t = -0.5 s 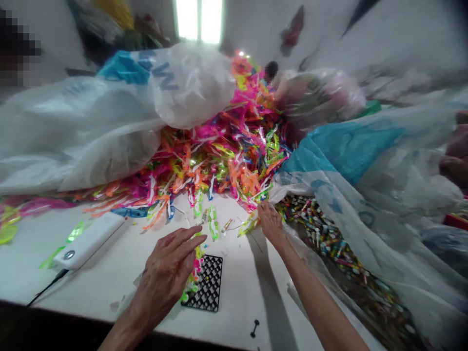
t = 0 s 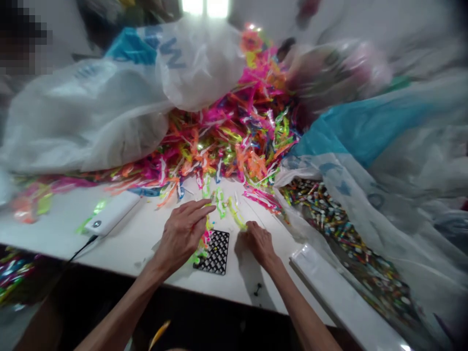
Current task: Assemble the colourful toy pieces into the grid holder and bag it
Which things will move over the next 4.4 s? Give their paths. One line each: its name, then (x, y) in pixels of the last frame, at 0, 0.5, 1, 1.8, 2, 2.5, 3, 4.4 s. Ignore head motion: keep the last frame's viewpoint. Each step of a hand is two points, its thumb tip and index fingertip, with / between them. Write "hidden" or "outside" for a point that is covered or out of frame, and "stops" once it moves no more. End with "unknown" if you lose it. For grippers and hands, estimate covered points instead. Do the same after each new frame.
yellow toy glasses: (236, 214) (235, 217) (227, 233) (205, 256) (200, 261) hidden hidden hidden
pink toy glasses: (260, 199) (260, 199) (260, 199) (260, 199) (260, 199) (260, 199) (244, 203) (267, 199)
right hand: (247, 233)/(247, 231) (221, 242)/(221, 241) (211, 263)/(211, 261) (208, 267)/(203, 271) (208, 267)/(203, 268) (240, 241)/(240, 237) (260, 218)/(257, 212) (278, 227)/(277, 226)

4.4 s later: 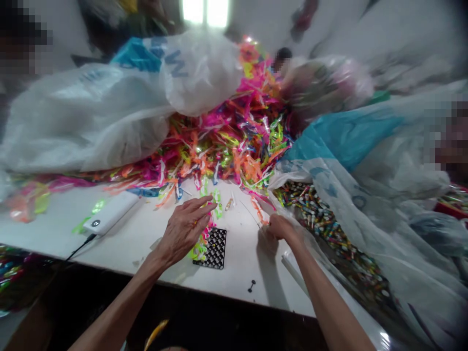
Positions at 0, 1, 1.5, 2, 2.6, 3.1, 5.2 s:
orange toy glasses: (258, 211) (206, 225) (206, 225) (206, 225) (206, 225) (206, 225) hidden
pink toy glasses: (262, 200) (262, 200) (240, 206) (239, 210) (237, 216) (239, 218) (260, 225)
left hand: (209, 215)/(219, 205) (206, 213)/(216, 203) (205, 213)/(215, 203) (205, 213)/(214, 203) (205, 212)/(215, 202) (205, 212)/(215, 202) (203, 193)/(209, 189)
right hand: (272, 225)/(271, 225) (237, 216)/(236, 213) (251, 220)/(248, 214) unknown

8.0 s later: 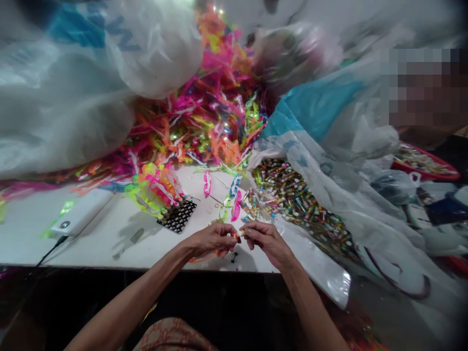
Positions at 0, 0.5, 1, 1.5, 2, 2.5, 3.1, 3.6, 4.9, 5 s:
pink toy glasses: (236, 206) (236, 206) (236, 206) (236, 206) (236, 206) (236, 206) (236, 206) (236, 206) (243, 195) (244, 195)
orange and white toy glasses: (208, 254) (211, 255) (214, 250) (200, 237) (183, 219) stops
green toy glasses: (224, 209) (224, 209) (224, 209) (225, 198) (213, 240) (204, 255) (203, 255) hidden (197, 259) (197, 259)
gold foil whistle tube: (242, 233) (237, 242) (232, 243) (217, 219) (205, 201) stops
blue foil whistle tube: hidden hidden hidden hidden (255, 213) (248, 231) (245, 241) (231, 243) hidden hidden
left hand: (240, 242)/(238, 243) (238, 249)/(238, 251) (233, 242)/(224, 251) (231, 194)/(231, 193) (245, 218)/(244, 223) (237, 245)/(241, 245) (240, 240)/(236, 256) (227, 244)/(221, 254) (242, 203)/(242, 200) (239, 200)/(243, 198)
right hand: (247, 230)/(242, 230) (245, 239)/(240, 235) (239, 242)/(235, 237) (256, 220)/(251, 218) (259, 208)/(255, 210) (251, 224)/(248, 229) (244, 230)/(243, 240) (231, 230)/(231, 239) (256, 221)/(252, 216) (251, 218)/(249, 213)

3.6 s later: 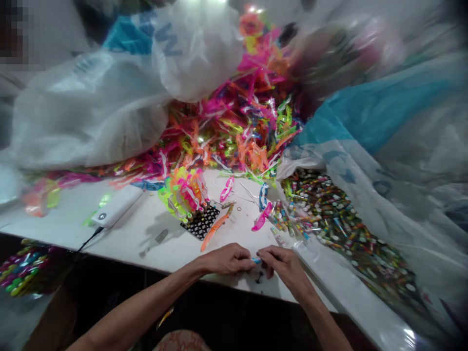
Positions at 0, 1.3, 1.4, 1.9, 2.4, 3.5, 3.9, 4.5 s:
pink toy glasses: (263, 216) (275, 209) (276, 209) (260, 245) (245, 260) (242, 274) (230, 238) (230, 238)
pink and white toy glasses: (227, 189) (227, 189) (227, 189) (227, 189) (227, 189) (227, 189) (227, 189) (239, 190)
blue foil whistle tube: (257, 260) hidden hidden hidden hidden hidden hidden (242, 238)
silver foil whistle tube: hidden hidden hidden (278, 239) (280, 244) (269, 251) (257, 235) (246, 219)
left hand: (257, 264)/(249, 274) (270, 216)/(270, 213) (268, 212)/(271, 210) (267, 230)/(273, 237) (268, 253)/(264, 248) (271, 251)/(270, 267) (257, 226)/(249, 226) (240, 193)/(238, 188)
right hand: (261, 248)/(260, 258) (286, 239)/(281, 232) (281, 235)/(278, 229) (278, 234)/(281, 234) (281, 237)/(281, 240) (271, 251)/(272, 248) (276, 226)/(276, 222) (283, 221)/(279, 222)

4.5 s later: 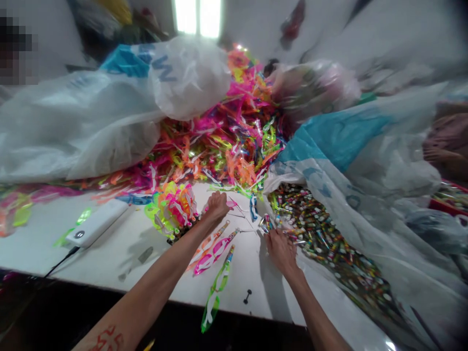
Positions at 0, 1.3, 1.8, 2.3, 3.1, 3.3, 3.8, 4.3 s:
pink and white toy glasses: (228, 204) (230, 273) (216, 245) stops
blue toy glasses: (254, 208) (254, 208) (254, 208) (253, 225) (250, 272) (249, 272) (246, 272) (239, 273)
silver foil whistle tube: (265, 230) (257, 263) (235, 237) stops
gold foil whistle tube: hidden hidden hidden (277, 238) (272, 260) (271, 262) (269, 262) (262, 266)
left hand: (229, 206)/(227, 202) (259, 266)/(251, 278) (245, 226)/(243, 222) unknown
right hand: (269, 235)/(267, 236) (264, 262)/(256, 263) (268, 243)/(268, 238) (274, 240)/(275, 239) (280, 258)/(278, 256) (279, 260)/(277, 257) (278, 262)/(275, 258) (268, 269)/(265, 267)

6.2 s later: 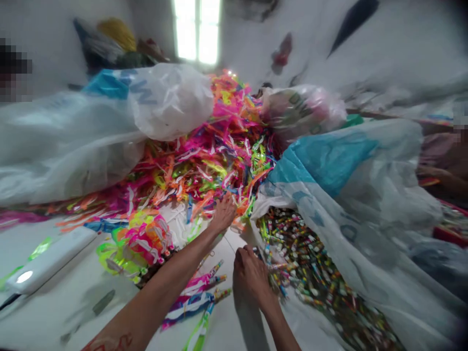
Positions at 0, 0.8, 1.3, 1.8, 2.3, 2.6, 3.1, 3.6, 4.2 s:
orange and white toy glasses: hidden (231, 235) (221, 316) (205, 348) (202, 347) (202, 345) (202, 329) (205, 308) (205, 308)
orange toy glasses: hidden hidden (212, 255) (212, 255) (212, 255) (212, 255) (212, 255) (204, 275) (189, 317)
blue foil whistle tube: hidden hidden (248, 281) (250, 302) (246, 314) (245, 321) (235, 318) (236, 299) (236, 299)
left hand: (237, 212)/(236, 204) (231, 243)/(239, 228) (249, 304)/(245, 314) (242, 318)/(242, 334) (232, 330)/(235, 349) (231, 333)/outside (234, 321)/(224, 334) unknown
right hand: (242, 260)/(238, 256) (251, 253)/(245, 246) (248, 283)/(245, 278) (256, 307)/(248, 301) (252, 323)/(245, 310) (250, 330)/(243, 320) (244, 316)/(238, 302) (259, 268)/(255, 257) (240, 278)/(238, 276)

